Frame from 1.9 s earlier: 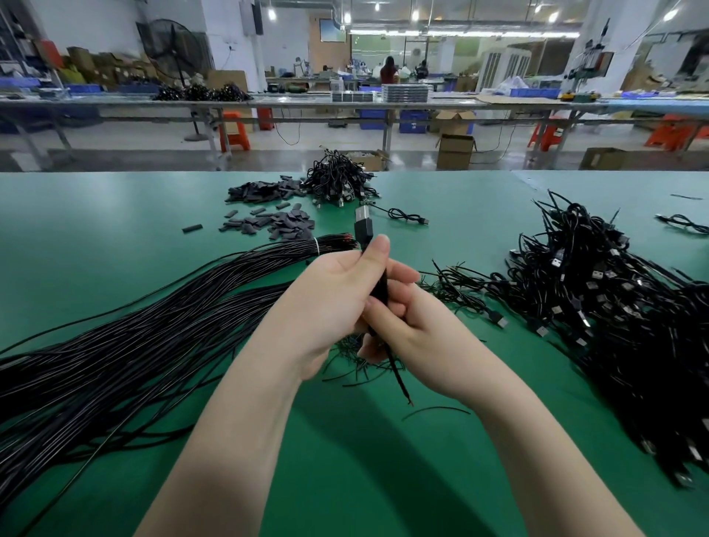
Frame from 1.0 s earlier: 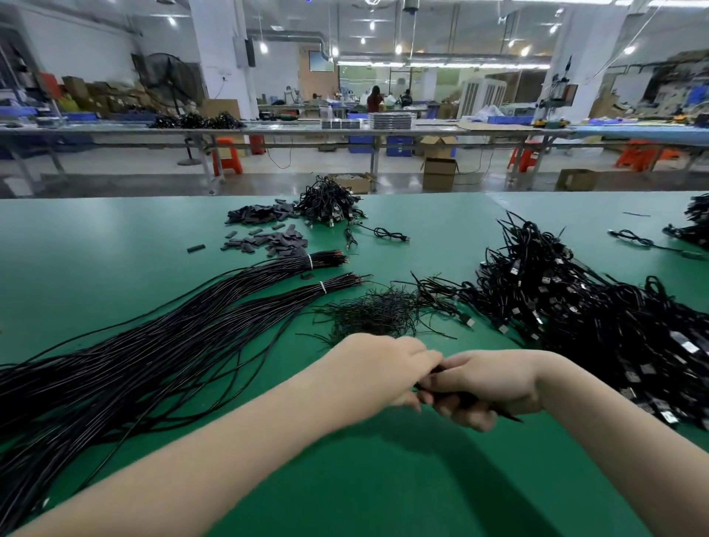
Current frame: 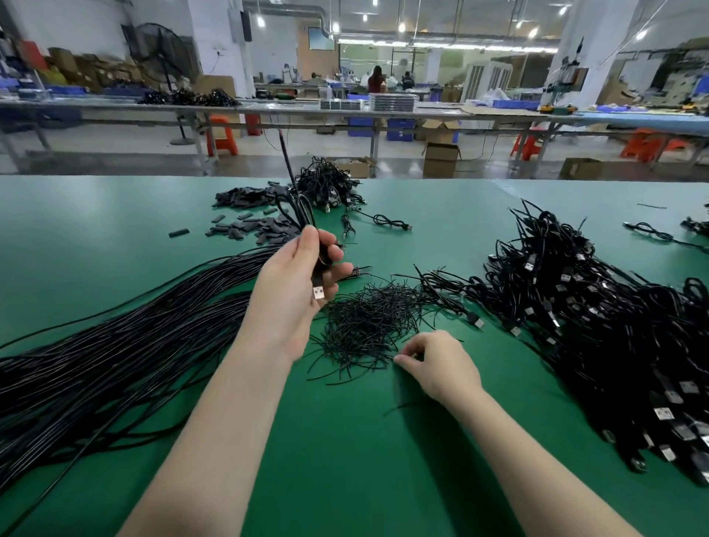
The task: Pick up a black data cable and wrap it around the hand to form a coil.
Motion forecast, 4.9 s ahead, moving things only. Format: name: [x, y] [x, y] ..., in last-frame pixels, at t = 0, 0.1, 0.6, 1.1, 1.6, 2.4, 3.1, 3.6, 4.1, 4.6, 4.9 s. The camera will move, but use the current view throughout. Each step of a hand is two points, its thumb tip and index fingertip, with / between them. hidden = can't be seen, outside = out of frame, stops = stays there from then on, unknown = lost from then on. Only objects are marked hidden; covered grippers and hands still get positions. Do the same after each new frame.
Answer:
black USB data cable: [310, 227] [311, 227] [358, 267] [378, 284] [399, 313] [392, 259] [386, 255] [381, 257] [376, 271] [389, 268] [385, 252]
black twist tie: [394, 357] [400, 357] [394, 281] [388, 286] [394, 306] [399, 271] [387, 266] [381, 268] [384, 272] [401, 269] [399, 255]
left hand: [312, 228]/[336, 238] [314, 223]/[338, 238] [360, 270]/[358, 297] [382, 283]/[349, 313] [402, 307]/[380, 316] [388, 260]/[397, 290] [380, 251]/[379, 285] [374, 254]/[389, 276] [386, 266]/[395, 273] [392, 267]/[408, 259] [391, 262]/[402, 246]
right hand: [392, 352]/[398, 357] [403, 354]/[408, 357] [399, 286]/[397, 286] [399, 285]/[401, 285] [397, 298]/[397, 301] [404, 271]/[403, 286] [385, 268]/[394, 269] [388, 271]/[390, 272] [399, 270]/[389, 267] [406, 268]/[405, 253] [424, 251]/[404, 255]

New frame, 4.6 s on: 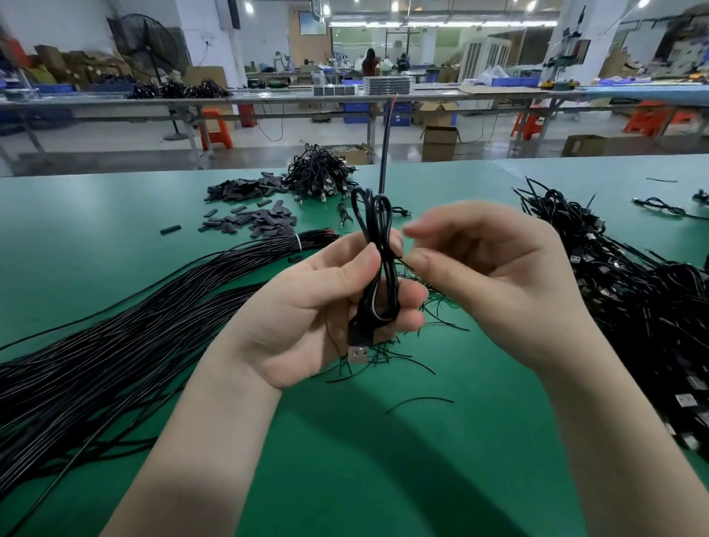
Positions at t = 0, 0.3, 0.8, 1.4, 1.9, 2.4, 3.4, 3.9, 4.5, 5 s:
black USB data cable: [381, 257] [377, 239] [386, 242] [374, 234] [387, 241] [383, 236] [376, 236] [370, 226] [379, 243] [375, 251]
black twist tie: [395, 258] [393, 241] [396, 250] [385, 237] [395, 251] [392, 241] [387, 239] [379, 230] [380, 237] [397, 256]
left hand: [385, 256]/[404, 245] [384, 250]/[397, 231] [396, 258]/[403, 231] [380, 237]/[396, 243] [393, 252]/[399, 223] [396, 242]/[398, 241] [384, 247]/[391, 226] [373, 229]/[385, 226] [372, 223]/[391, 245] [400, 254]/[399, 254]
right hand: [401, 257]/[400, 239] [421, 235]/[399, 242] [399, 255]/[393, 255] [403, 228]/[398, 230] [404, 260]/[388, 256] [405, 238]/[399, 238] [380, 251]/[384, 239] [389, 230]/[391, 213] [416, 241]/[402, 226] [388, 257]/[403, 248]

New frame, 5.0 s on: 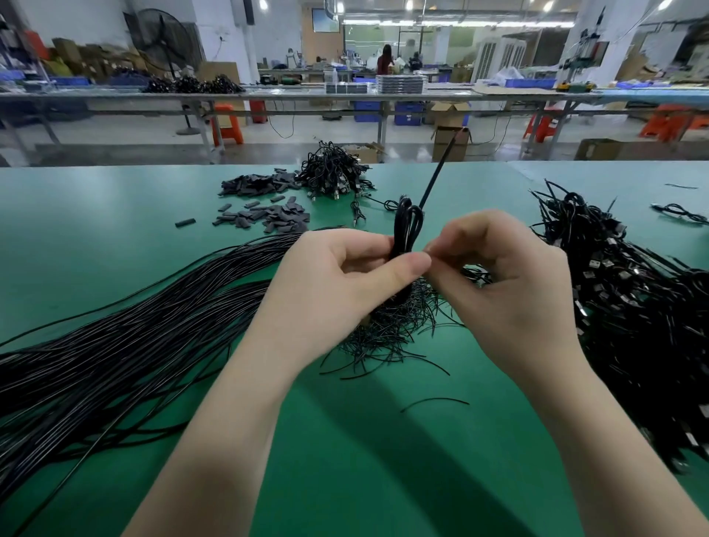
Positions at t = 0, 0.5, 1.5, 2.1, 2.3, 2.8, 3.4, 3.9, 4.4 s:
black USB data cable: [403, 249] [425, 265] hidden hidden hidden hidden hidden hidden hidden
black USB data cable: hidden hidden hidden hidden [107, 283] [150, 341] [259, 205] [390, 406] [430, 391]
left hand: [430, 252]/[427, 252] [429, 264]/[444, 271] [273, 301]/[269, 287] [177, 316]/[178, 320] [99, 288]/[105, 288] [124, 361]/[127, 351] [97, 391]/[106, 410] [163, 351]/[199, 317] [378, 192]/[404, 203]
right hand: [416, 255]/[434, 247] [417, 280]/[415, 219] [690, 314]/outside [458, 358]/[464, 338] [476, 352]/[476, 340] [172, 334]/[167, 301] [312, 112]/[317, 113] unknown

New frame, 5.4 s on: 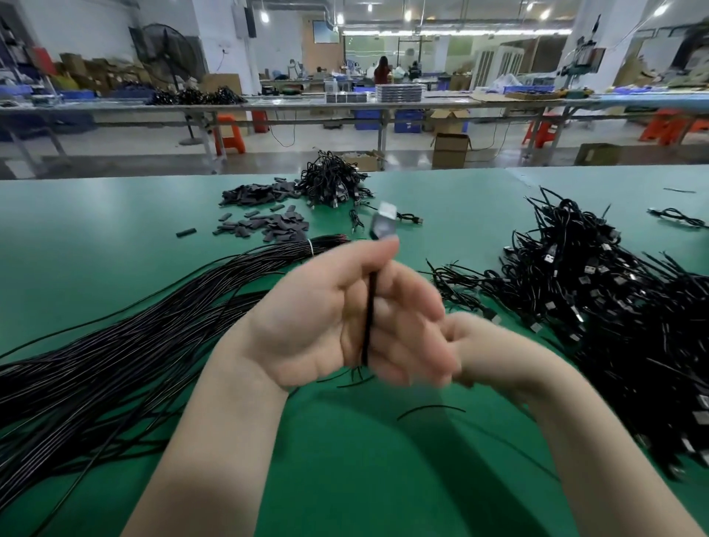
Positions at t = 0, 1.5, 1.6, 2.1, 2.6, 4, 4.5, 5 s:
black USB data cable: [369, 321] [372, 269] [357, 260] [402, 287] [425, 283] [352, 251] [358, 227] [368, 248]
left hand: [400, 238]/[446, 308] [361, 207]/[416, 243] [342, 195]/[401, 211] [415, 227]/[432, 266] [374, 229]/[374, 239] [349, 256]/[352, 284] [354, 219]/[358, 263] [364, 241]/[361, 279]
right hand: [396, 362]/[421, 374] [393, 280]/[377, 318] [375, 318]/[369, 356] [369, 323]/[386, 319] [415, 288]/[411, 318] [382, 333]/[398, 312] [392, 330]/[394, 331] [421, 273]/[416, 265]

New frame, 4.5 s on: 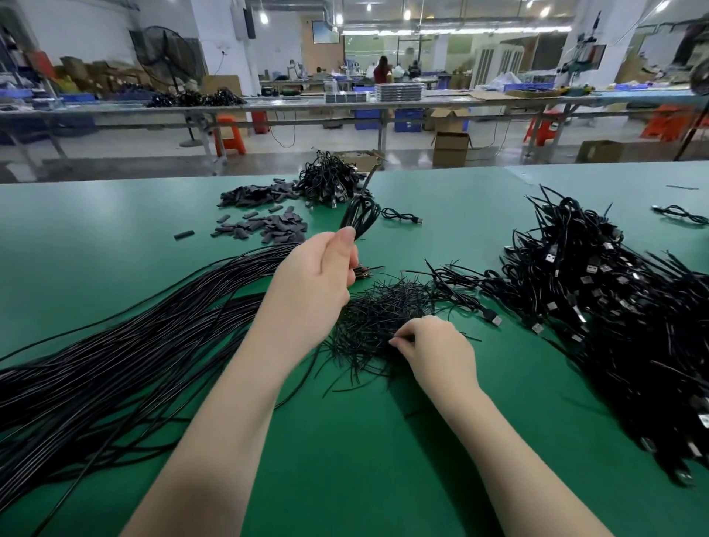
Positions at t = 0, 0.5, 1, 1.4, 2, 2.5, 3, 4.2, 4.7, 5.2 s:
black USB data cable: [352, 229] [364, 250] [349, 246] [365, 260] [340, 241] [373, 272] [374, 263] [379, 275] [396, 299] [495, 323]
black twist tie: hidden hidden hidden [381, 347] [405, 297] [386, 286] [396, 275] [392, 269] [400, 285] [482, 314]
left hand: [348, 221]/[353, 266] [359, 243]/[357, 281] [346, 238]/[342, 279] [364, 261]/[346, 294] [335, 234]/[342, 274] [378, 271]/[355, 302] [377, 265]/[357, 298] [383, 276]/[357, 305] [398, 298]/[368, 324] [486, 321]/[459, 380]
right hand: [390, 332]/[392, 333] [419, 275]/[414, 266] [383, 338]/[380, 335] [380, 341]/[380, 337] [407, 301]/[401, 290] [399, 286]/[393, 289] [410, 255]/[419, 247] [388, 274]/[390, 285] [396, 286]/[402, 289] [486, 300]/[472, 298]

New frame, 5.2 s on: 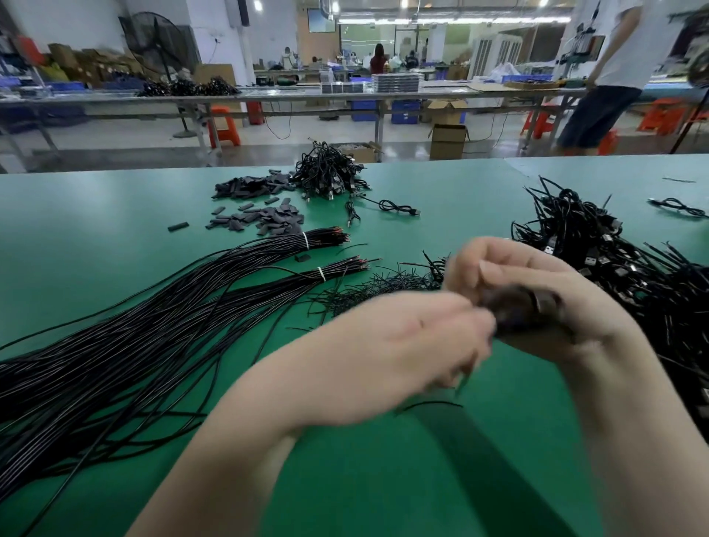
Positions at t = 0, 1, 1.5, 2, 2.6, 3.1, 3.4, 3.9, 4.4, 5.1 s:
black USB data cable: [498, 312] [373, 216] [388, 225] [380, 242] [385, 244] [369, 265] [394, 245] [396, 246] [400, 252] [403, 234]
black twist tie: [485, 303] [378, 243] [386, 235] [398, 253] [392, 255] [381, 264] [406, 244] [418, 243] [421, 255] [422, 236]
left hand: [489, 310]/[462, 371] [362, 205]/[381, 235] [375, 215]/[387, 235] [402, 236]/[398, 260] [391, 228]/[382, 264] [394, 241]/[384, 270] [400, 231]/[418, 252] [412, 238]/[416, 233] [417, 263]/[427, 236] [434, 233]/[430, 223]
right hand: [489, 289]/[475, 287] [378, 230]/[372, 246] [381, 241]/[388, 247] [391, 258]/[391, 270] [386, 262]/[393, 263] [402, 255]/[390, 254] [427, 237]/[412, 228] [416, 244]/[418, 206] [431, 252]/[415, 270] [426, 243]/[412, 234]

